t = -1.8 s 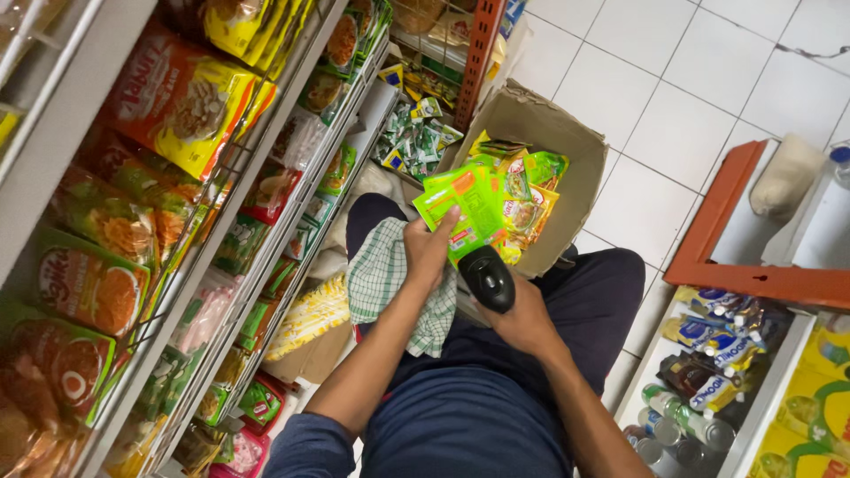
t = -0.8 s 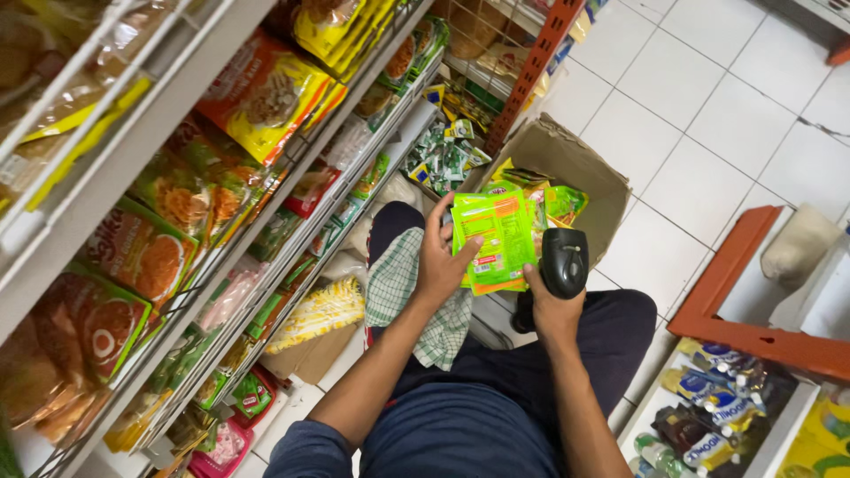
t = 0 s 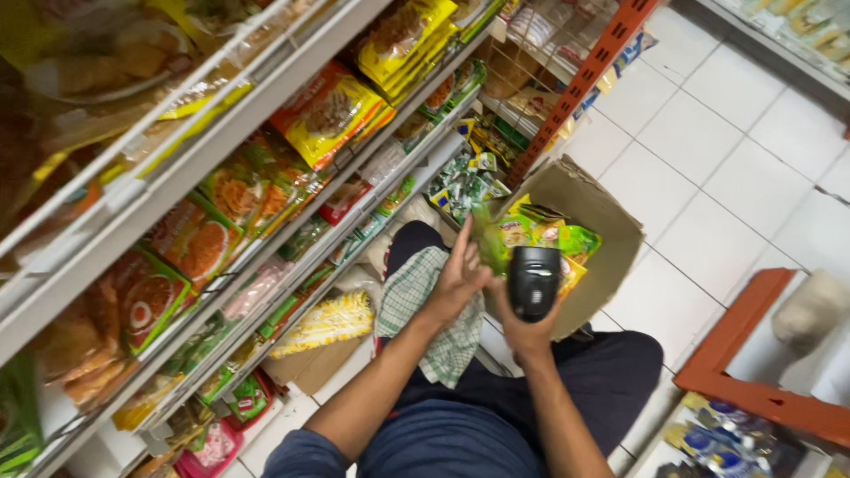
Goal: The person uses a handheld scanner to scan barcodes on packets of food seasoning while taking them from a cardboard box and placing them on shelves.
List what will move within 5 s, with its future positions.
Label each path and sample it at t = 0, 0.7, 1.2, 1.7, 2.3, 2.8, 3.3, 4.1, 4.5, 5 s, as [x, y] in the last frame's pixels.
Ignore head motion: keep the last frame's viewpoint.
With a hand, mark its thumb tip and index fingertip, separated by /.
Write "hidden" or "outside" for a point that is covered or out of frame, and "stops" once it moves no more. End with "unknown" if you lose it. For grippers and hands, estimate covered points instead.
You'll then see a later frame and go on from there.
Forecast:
black handheld barcode scanner: [534, 283] [538, 271] [536, 266] [452, 250] [349, 216] [293, 197] [275, 227] [354, 264] [389, 266] [472, 252]
green Sajiku nasi goreng packet: [487, 240] [471, 256] [473, 251] [381, 262] [268, 242] [215, 234] stops
green Sajiku soto ayam packet: hidden hidden [420, 246] [313, 307] [261, 338] [265, 355] [256, 357] [283, 323] [312, 309] [392, 262]
green Sajiku nasi goreng packet: hidden hidden [397, 249] [282, 316] [217, 368] [223, 387] [215, 390] [241, 360] [261, 347] [337, 287]
left hand: [484, 271]/[467, 220] [451, 247]/[480, 240] [442, 264]/[445, 247] [335, 305]/[327, 285] [272, 344]/[266, 331] [272, 360]/[255, 351] [266, 361]/[252, 350] [275, 350]/[266, 336] [296, 344]/[282, 331] [375, 283]/[361, 265]
right hand: [494, 287]/[514, 271] [501, 279]/[519, 268] [499, 273]/[526, 254] [420, 275]/[433, 250] [319, 253]/[332, 223] [267, 238]/[269, 199] [252, 269]/[249, 238] [337, 308]/[336, 276] [364, 306]/[360, 270] [437, 286]/[448, 241]

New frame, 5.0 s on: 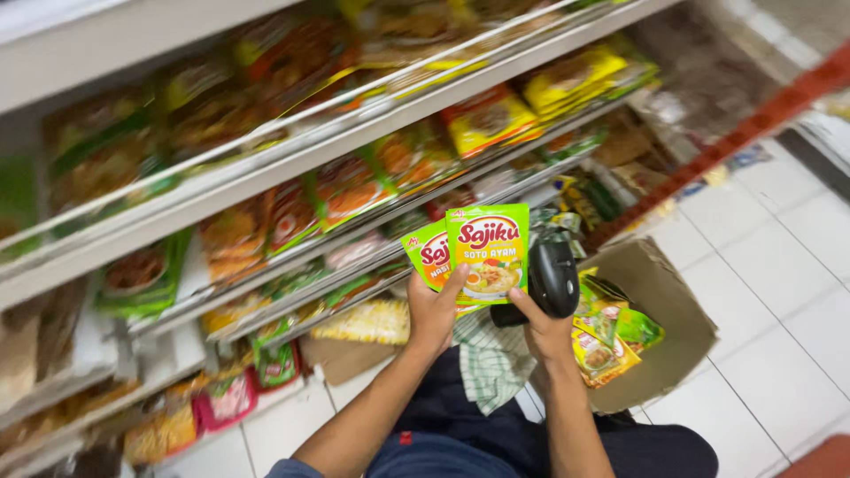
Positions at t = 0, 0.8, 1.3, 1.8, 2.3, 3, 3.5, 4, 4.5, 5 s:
black handheld barcode scanner: [552, 278] [748, 188] [742, 105] [733, 92] [701, 101] [581, 279] [536, 267] [517, 232] [475, 202] [444, 194]
green Sajiku soto ayam packet: [487, 254] [724, 121] [693, 80] [684, 71] [650, 48] stops
green Sajiku nasi goreng packet: [432, 259] [631, 148] [632, 150] [638, 153] [635, 159] [525, 255] [469, 255] [448, 227] [385, 201] [365, 183]
left hand: [465, 267]/[457, 249] [644, 144]/[636, 144] [617, 166]/[618, 106] [617, 173]/[620, 110] [616, 175]/[617, 108] [515, 248]/[523, 252] [422, 260]/[396, 227] [396, 242]/[378, 207] [385, 238]/[352, 223] [378, 230]/[357, 210]
right hand: [511, 295]/[534, 262] [692, 175]/[734, 157] [704, 96]/[712, 100] [686, 91]/[701, 90] [660, 111]/[673, 103] [544, 289]/[565, 264] [493, 283]/[510, 245] [479, 255]/[482, 218] [434, 225]/[449, 201] [411, 216]/[421, 207]

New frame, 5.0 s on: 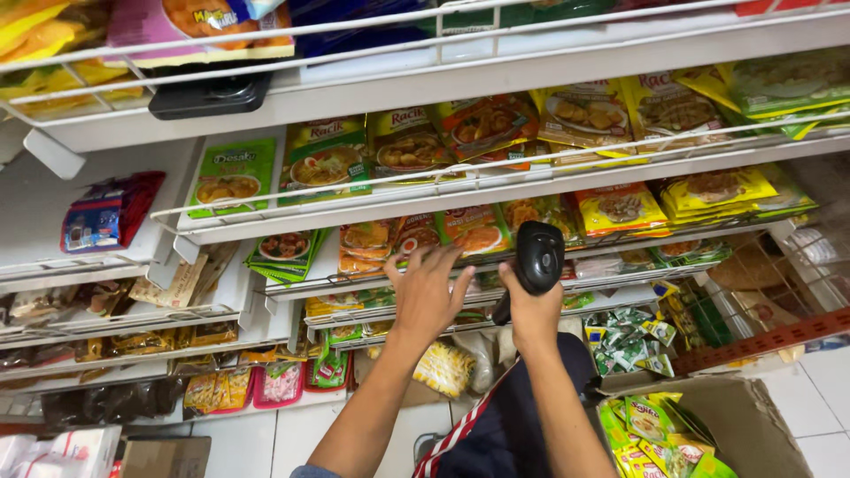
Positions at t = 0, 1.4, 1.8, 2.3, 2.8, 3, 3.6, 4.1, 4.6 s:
black handheld barcode scanner: [538, 258] outside outside outside outside outside [629, 467] [635, 451] outside
green and white checkered cloth: hidden hidden hidden hidden hidden outside [585, 440] [609, 418] [621, 404]
left hand: [472, 271]/[460, 248] [585, 465]/[606, 445] [588, 466]/[581, 454] [525, 455]/[538, 449] [520, 462]/[527, 456] outside [633, 431]/[647, 425] [614, 419]/[636, 414] [651, 463]/[661, 457]
right hand: [502, 267]/[513, 262] outside [624, 475]/[619, 476] [617, 477]/outside [616, 475]/outside outside [608, 462]/[616, 457] [617, 441]/[614, 444] outside

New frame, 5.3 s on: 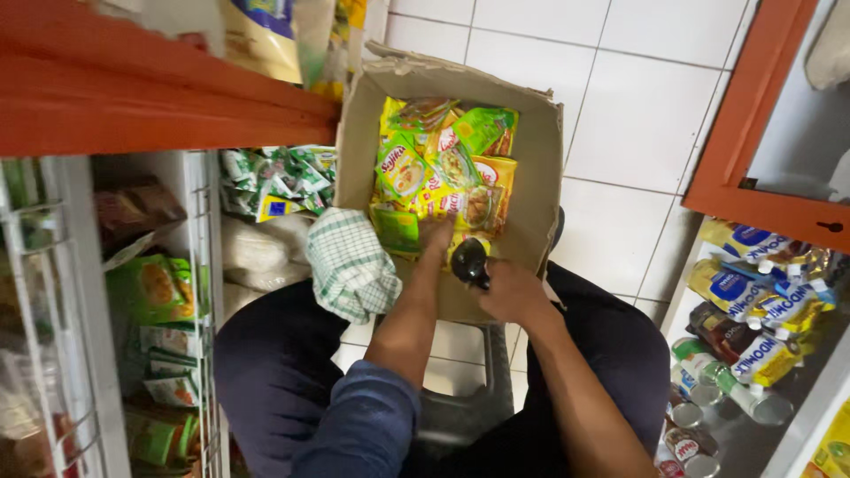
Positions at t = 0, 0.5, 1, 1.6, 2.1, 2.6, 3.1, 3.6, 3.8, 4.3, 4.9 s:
black handheld barcode scanner: [470, 262] [468, 248] [485, 219] [477, 387] outside outside outside outside outside outside outside
yellow Racik seasoning packet: [445, 204] [439, 205] [438, 236] [399, 403] outside outside outside outside outside outside [388, 463]
yellow Racik seasoning packet: hidden hidden hidden [347, 361] [367, 451] outside outside outside [361, 472] hidden hidden
left hand: [456, 213]/[439, 218] [446, 207]/[442, 210] [431, 245]/[431, 235] [322, 380]/[361, 353] [339, 461]/[376, 435] outside outside outside outside/[362, 464] outside/[388, 456] outside/[374, 450]
right hand: [470, 290]/[487, 283] [466, 275]/[482, 260] [475, 249]/[489, 232] [439, 424]/[451, 392] outside outside outside outside outside outside outside

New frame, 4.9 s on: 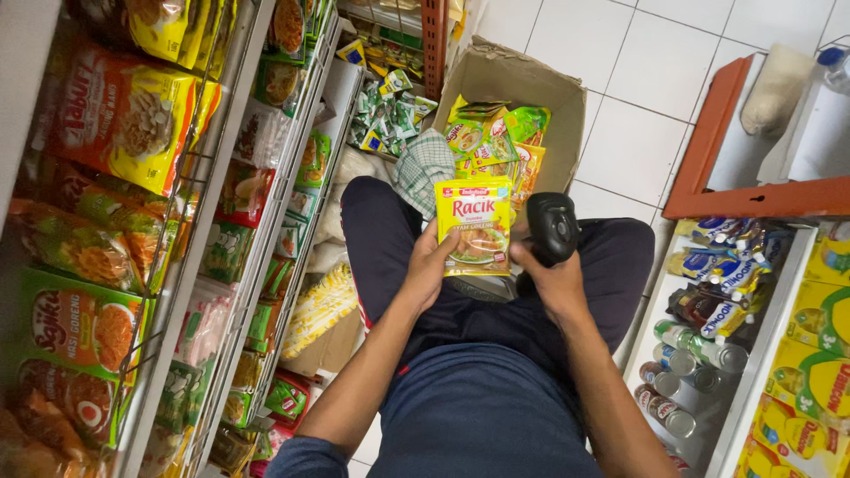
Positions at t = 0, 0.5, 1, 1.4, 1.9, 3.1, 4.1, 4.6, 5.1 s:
black handheld barcode scanner: [551, 228] [516, 236] [505, 262] [502, 264] [530, 225] [510, 209] [521, 204] [475, 224] [495, 206]
yellow Racik seasoning packet: [474, 227] [474, 235] [444, 207] [443, 205] [466, 222] [470, 206] [458, 205] [433, 192] [427, 212]
yellow Racik seasoning packet: hidden hidden hidden hidden hidden [436, 212] hidden hidden [382, 227]
left hand: [459, 231]/[465, 222] [469, 234]/[482, 227] [411, 198]/[450, 185] [409, 199]/[444, 185] [425, 211]/[459, 202] [424, 232]/[442, 226] [449, 225]/[452, 217] [447, 244]/[426, 202] [417, 234]/[426, 217]
right hand: [512, 251]/[522, 232] [488, 256]/[492, 238] [487, 286]/[496, 283] [487, 286]/[495, 267] [497, 251]/[505, 239] [488, 242]/[493, 214] [487, 228]/[498, 210] [451, 249]/[460, 225] [464, 233]/[475, 216]

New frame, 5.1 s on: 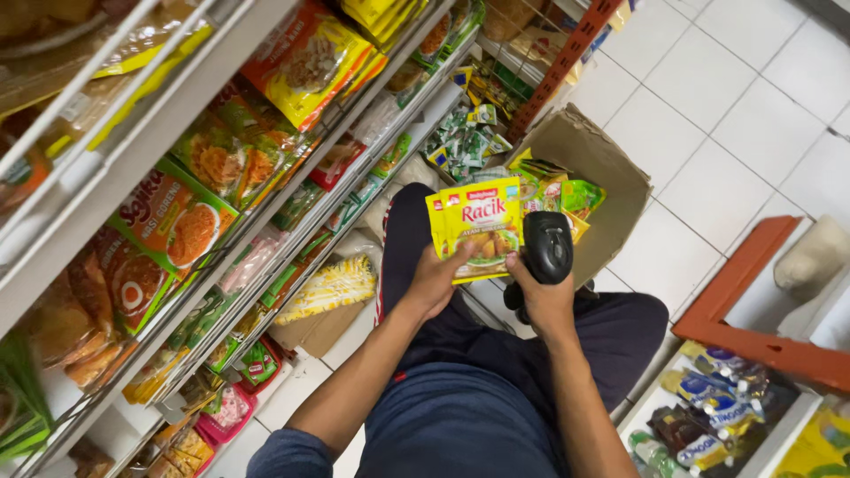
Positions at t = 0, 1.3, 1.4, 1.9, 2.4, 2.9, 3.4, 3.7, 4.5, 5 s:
black handheld barcode scanner: [547, 247] [487, 229] [483, 229] [547, 158] outside outside outside outside [490, 101] [470, 96]
yellow Racik seasoning packet: [483, 230] [367, 267] [358, 266] [352, 204] [67, 23] outside outside outside stops
yellow Racik seasoning packet: [440, 226] [338, 258] [325, 255] [333, 238] [281, 188] [285, 175] [294, 160] [298, 157] [345, 96] [309, 86]
left hand: [469, 244]/[479, 234] [357, 258]/[372, 245] [348, 256]/[363, 241] [338, 254]/[344, 231] [285, 206]/[293, 176] [287, 197]/[295, 166] [294, 187]/[311, 165] [297, 180]/[311, 161] [338, 186]/[288, 132] [321, 204]/[282, 195]
right hand: [511, 259]/[524, 249] [449, 267]/[454, 237] [447, 266]/[454, 233] [480, 196]/[500, 157] outside outside outside outside [427, 146]/[440, 100] [410, 146]/[421, 100]

